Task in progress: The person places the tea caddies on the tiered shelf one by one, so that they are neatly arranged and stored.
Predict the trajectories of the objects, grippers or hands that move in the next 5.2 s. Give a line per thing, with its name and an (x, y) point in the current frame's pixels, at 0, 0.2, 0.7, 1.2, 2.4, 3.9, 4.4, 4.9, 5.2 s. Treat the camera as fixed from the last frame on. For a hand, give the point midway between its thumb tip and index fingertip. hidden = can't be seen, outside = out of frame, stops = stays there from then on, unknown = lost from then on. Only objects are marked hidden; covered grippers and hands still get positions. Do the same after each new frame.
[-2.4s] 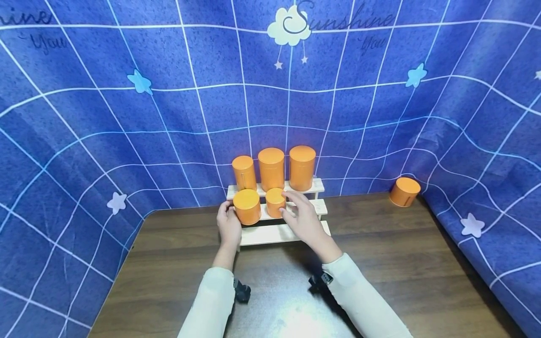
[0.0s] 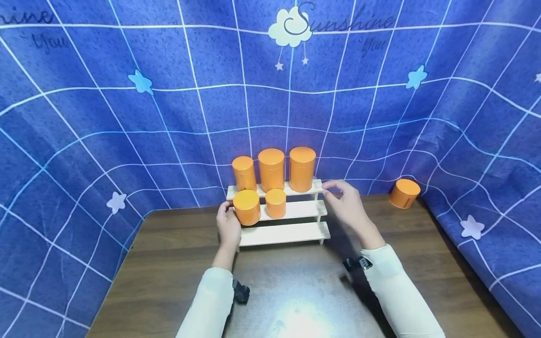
short wide orange tea caddy: (405, 193) (405, 193) (405, 193) (405, 193) (406, 190) (369, 191) (358, 194) (348, 198) (341, 197)
right hand: (318, 189) (324, 187) (349, 179) (370, 181) (394, 190) (367, 182) (354, 183) (342, 189) (334, 191)

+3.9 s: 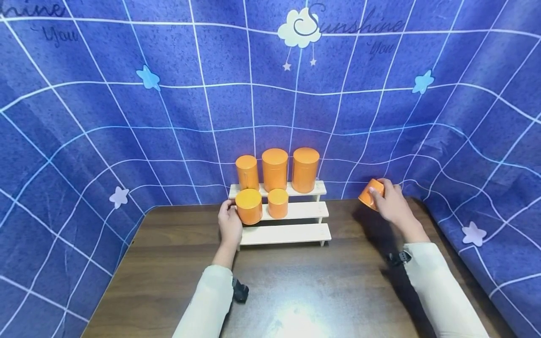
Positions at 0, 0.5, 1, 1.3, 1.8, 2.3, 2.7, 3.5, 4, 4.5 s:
short wide orange tea caddy: (372, 193) (361, 196) (352, 200) (344, 199) (334, 201) (325, 202) (317, 204) (309, 205) stops
right hand: (369, 185) (357, 185) (345, 191) (337, 193) (326, 196) (317, 198) (310, 200) (302, 204) stops

